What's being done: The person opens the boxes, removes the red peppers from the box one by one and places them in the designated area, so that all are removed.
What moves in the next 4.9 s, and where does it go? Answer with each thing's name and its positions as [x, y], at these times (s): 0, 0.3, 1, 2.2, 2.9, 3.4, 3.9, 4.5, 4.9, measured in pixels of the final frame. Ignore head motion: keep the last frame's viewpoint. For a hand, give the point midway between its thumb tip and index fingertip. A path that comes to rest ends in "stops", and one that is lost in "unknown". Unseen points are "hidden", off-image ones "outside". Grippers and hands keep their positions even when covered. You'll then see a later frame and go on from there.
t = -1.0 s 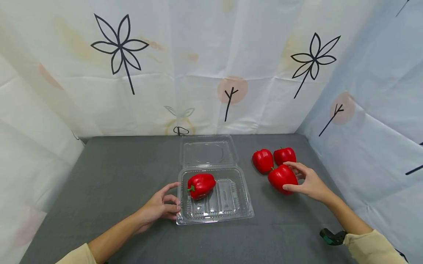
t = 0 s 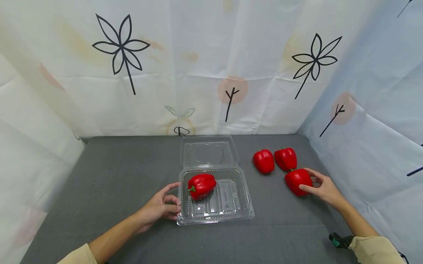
red bell pepper: [202, 186] [202, 186] [202, 186] [202, 186] [200, 188] [200, 189] [203, 188] [221, 179] [239, 172]
right hand: [303, 177] [304, 177] [277, 156] [209, 183] [199, 187] [199, 187] [201, 186] [220, 179] [238, 170]

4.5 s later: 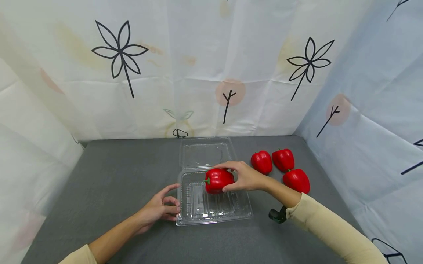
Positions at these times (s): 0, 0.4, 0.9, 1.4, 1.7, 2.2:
red bell pepper: [219, 180] [237, 172] [251, 170] [264, 177] [268, 182] hidden
right hand: [218, 180] [235, 171] [251, 168] [264, 175] [270, 180] unknown

